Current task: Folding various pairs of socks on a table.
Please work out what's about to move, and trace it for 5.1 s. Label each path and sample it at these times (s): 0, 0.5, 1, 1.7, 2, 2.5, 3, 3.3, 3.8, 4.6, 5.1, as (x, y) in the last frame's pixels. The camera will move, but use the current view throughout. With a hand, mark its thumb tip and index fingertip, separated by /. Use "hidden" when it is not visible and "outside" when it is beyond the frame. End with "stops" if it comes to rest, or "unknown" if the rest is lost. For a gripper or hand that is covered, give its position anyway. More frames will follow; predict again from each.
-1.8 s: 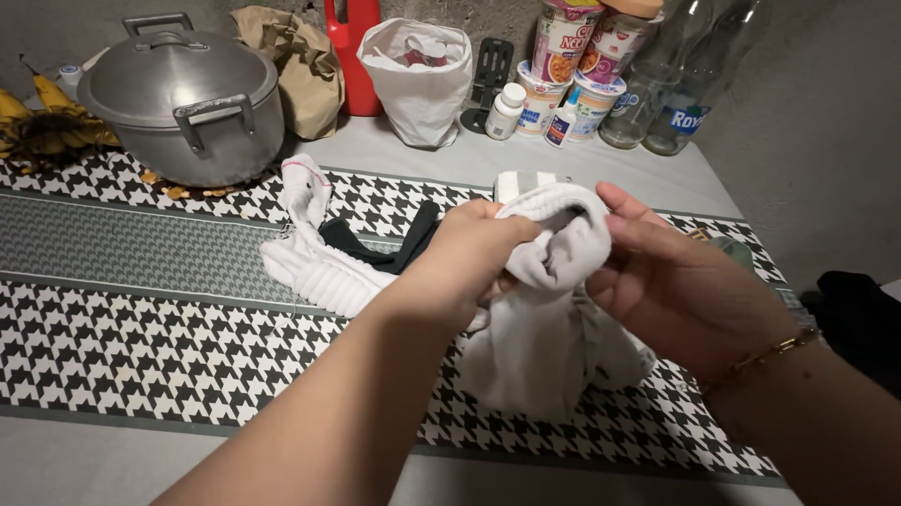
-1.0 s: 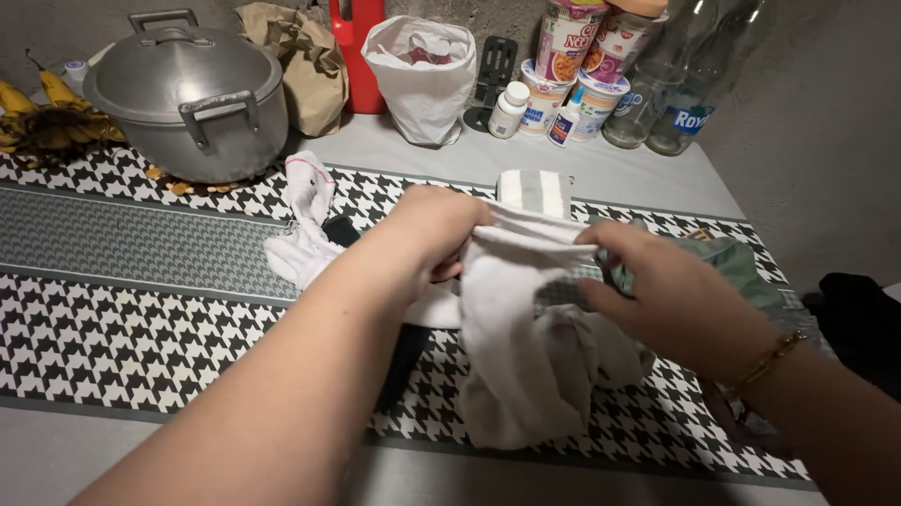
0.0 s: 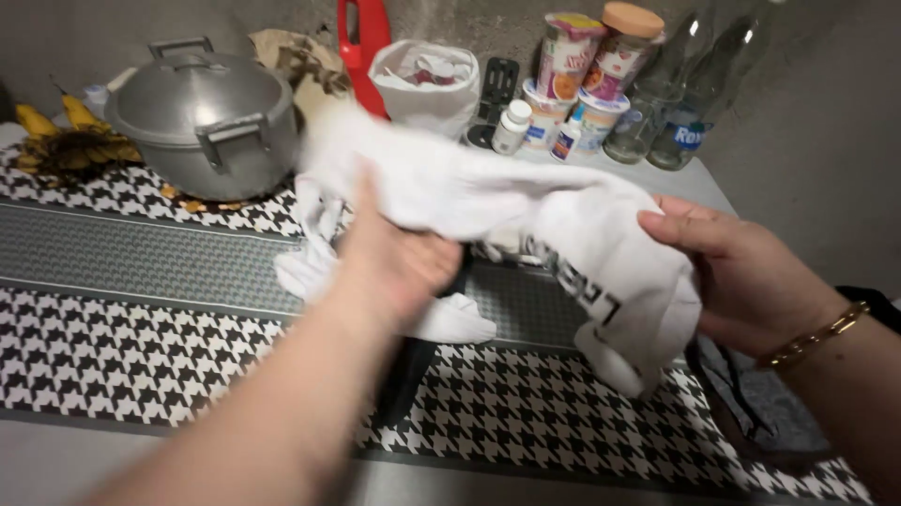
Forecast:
white LEGENDS crew sock: (514, 204) (504, 252) (469, 231) (419, 294) (408, 378) (403, 393) (386, 403) (439, 398) stops
white LEGENDS crew sock with pink toe seam: (304, 270) (304, 270) (304, 270) (304, 270) (304, 270) (304, 270) (304, 270) (304, 270) (395, 234) (504, 204) (513, 233)
left hand: (364, 158)/(422, 179) (433, 149)/(389, 134) (327, 151)/(363, 148) (221, 184)/(237, 195) (192, 269)/(224, 294) (193, 324)/(207, 338) (256, 368)/(250, 314) (336, 324)/(320, 330) (378, 177)/(391, 173) (511, 154)/(528, 142) (491, 177)/(476, 164)
right hand: (648, 215)/(603, 211) (612, 329)/(604, 314) (658, 211)/(630, 207) (626, 280)/(605, 281) (591, 360)/(580, 361) (582, 365)/(580, 360) (548, 377)/(534, 350) (509, 449)/(487, 397) (524, 353)/(519, 317) (552, 285)/(528, 243) (570, 278)/(561, 244)

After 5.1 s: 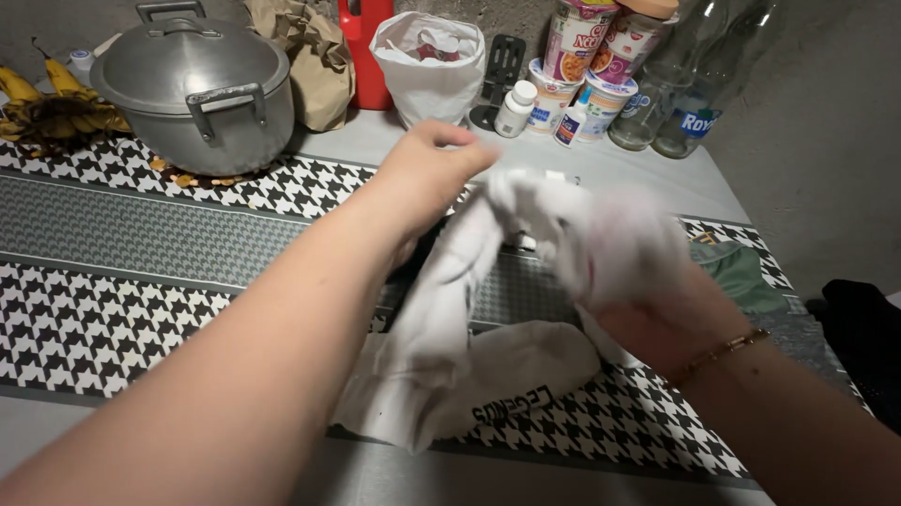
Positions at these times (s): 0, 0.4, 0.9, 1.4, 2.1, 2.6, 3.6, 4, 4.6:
white LEGENDS crew sock with pink toe seam: (514, 218) (548, 233) (586, 201) (507, 279) (544, 265) (539, 280) (581, 274) (578, 283) (579, 282)
left hand: (491, 160)/(475, 147) (563, 185)/(541, 210) (560, 60)/(567, 77) (505, 228)/(502, 260) (539, 245)/(547, 235) (563, 245)/(505, 206) (567, 308)/(566, 310) (584, 313)/(567, 298) (527, 277)/(533, 292)
right hand: (571, 265)/(562, 230) (583, 228)/(571, 235) (563, 209)/(542, 204) (563, 230)/(556, 217) (550, 262)/(543, 250) (563, 259)/(540, 272) (617, 263)/(585, 230) (576, 252)/(578, 256) (615, 228)/(569, 232)

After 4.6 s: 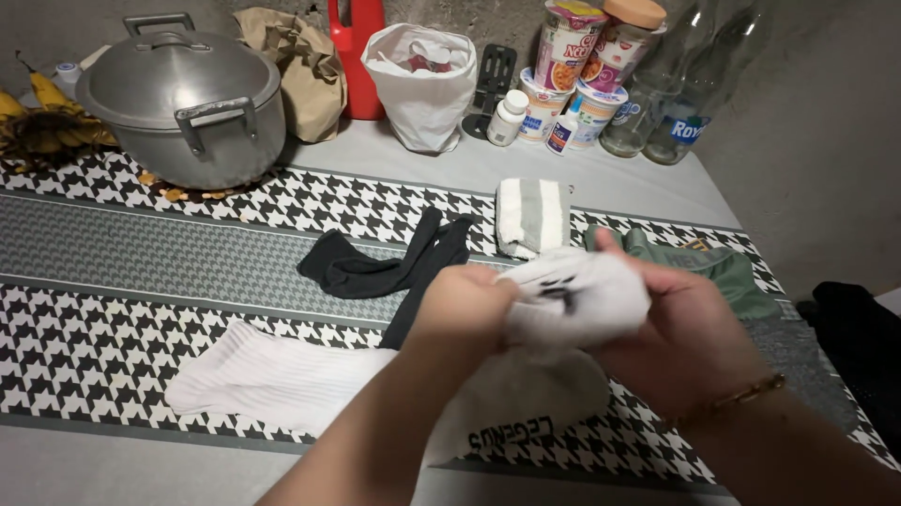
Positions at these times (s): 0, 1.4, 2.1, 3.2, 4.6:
white LEGENDS crew sock with pink toe seam: (570, 298) (558, 293) (548, 296) (560, 301) (606, 316)
left hand: (519, 292)/(525, 305) (579, 297)/(577, 293) (529, 260)/(542, 269) (508, 268)/(511, 258) (619, 287)/(618, 278)
right hand: (605, 243)/(560, 246) (558, 290)/(570, 250) (538, 301)/(511, 262) (594, 266)/(531, 239) (586, 311)/(595, 256)

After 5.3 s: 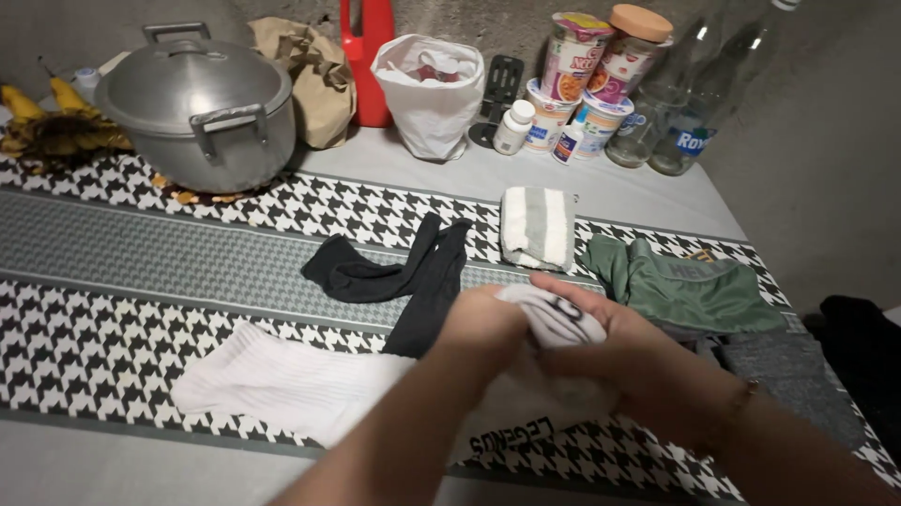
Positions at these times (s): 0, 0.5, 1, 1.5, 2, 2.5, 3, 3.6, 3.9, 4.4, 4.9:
white LEGENDS crew sock with pink toe seam: (552, 326) (594, 307) (557, 325) (593, 297) (574, 309) (554, 310) (570, 301) (585, 292) (571, 270) (538, 276) (494, 261)
left hand: (522, 320)/(534, 308) (619, 341)/(570, 317) (519, 308)/(512, 282) (608, 315)/(575, 272) (528, 308)/(533, 293) (518, 301)/(535, 281) (528, 297)/(547, 281) (558, 309)/(591, 283) (570, 295)/(590, 272) (442, 262)/(452, 280) (258, 211)/(277, 221)
right hand: (549, 361)/(527, 294) (605, 333)/(572, 279) (550, 340)/(540, 270) (589, 315)/(587, 285) (598, 309)/(540, 242) (559, 314)/(538, 252) (581, 310)/(557, 251) (590, 278)/(558, 247) (628, 264)/(592, 271) (671, 199)/(613, 202) (750, 229)/(716, 228)

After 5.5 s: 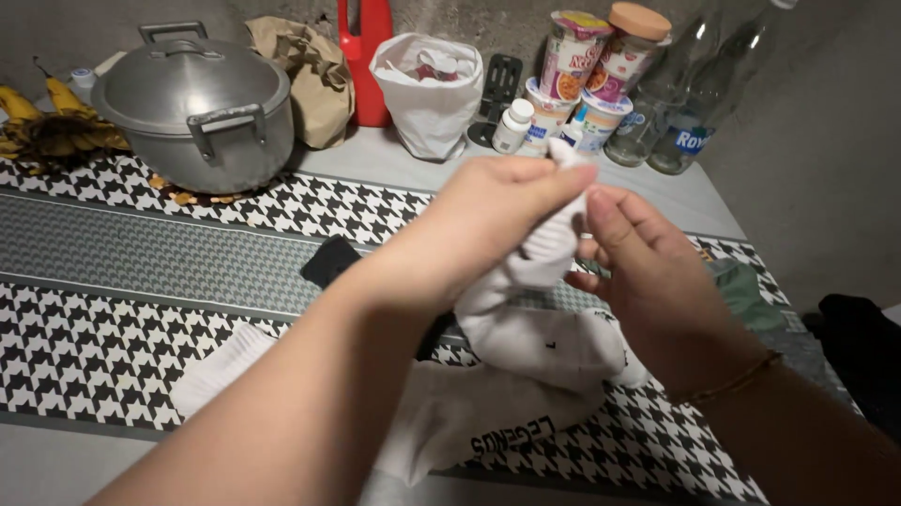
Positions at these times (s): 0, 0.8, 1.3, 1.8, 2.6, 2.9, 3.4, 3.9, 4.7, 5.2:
white LEGENDS crew sock with pink toe seam: (510, 302) (537, 292) (508, 278) (534, 283) (598, 192) (607, 234) (606, 219) (546, 127) (620, 160) (595, 201)
left hand: (582, 175)/(597, 199) (527, 226)/(548, 231) (560, 172)/(543, 148) (607, 191)/(590, 167) (597, 100)/(601, 87) (479, 30)/(544, 58) (552, 84)/(597, 101) (499, 63)/(511, 64) (551, 181)/(521, 131) (556, 138)/(551, 146)
right hand: (606, 201)/(573, 210) (629, 201)/(634, 183) (633, 205)/(627, 198) (629, 200)/(617, 190) (671, 112)/(626, 109) (633, 203)/(604, 215) (660, 166)/(656, 140) (631, 229)/(612, 192) (767, 56)/(677, 64) (815, 71)/(765, 88)

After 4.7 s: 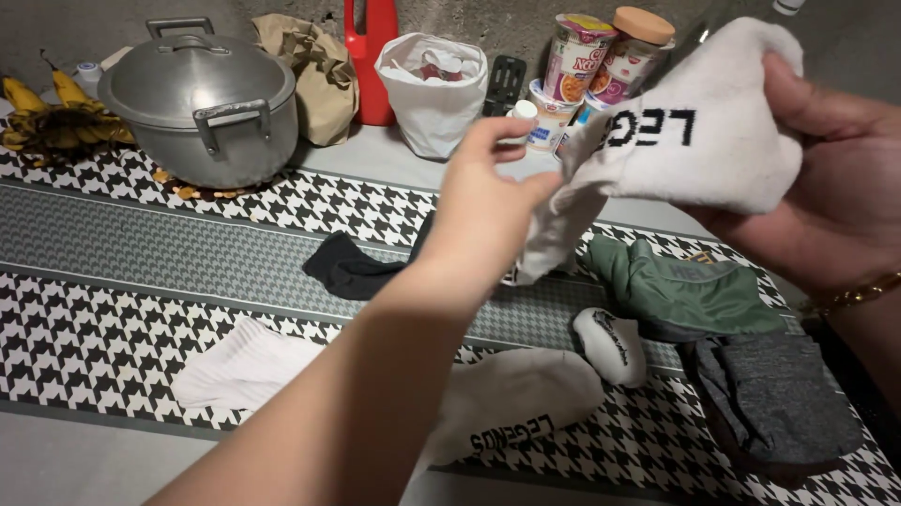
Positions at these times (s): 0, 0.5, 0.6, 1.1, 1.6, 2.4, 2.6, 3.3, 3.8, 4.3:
white LEGENDS crew sock with pink toe seam: (626, 157) (599, 199) (600, 200) (601, 268) (574, 261) (589, 254) (584, 238) (597, 228) (598, 230) (623, 244)
left hand: (556, 178)/(527, 128) (563, 134)/(558, 143) (562, 112)/(566, 128) (573, 125)/(568, 161) (589, 144)/(616, 169) (618, 149)/(621, 154) (575, 121)/(581, 121) (641, 82)/(646, 101) (645, 56)/(632, 79) outside/(580, 13)
right hand: (775, 55)/(684, 63) (820, 74)/(770, 90) (853, 94)/(820, 100) (655, 172)/(633, 160) (600, 201)/(596, 202) (651, 157)/(626, 157) (680, 148)/(669, 150) (710, 99)/(679, 105) (729, 44)/(699, 59) (635, 196)/(620, 219)

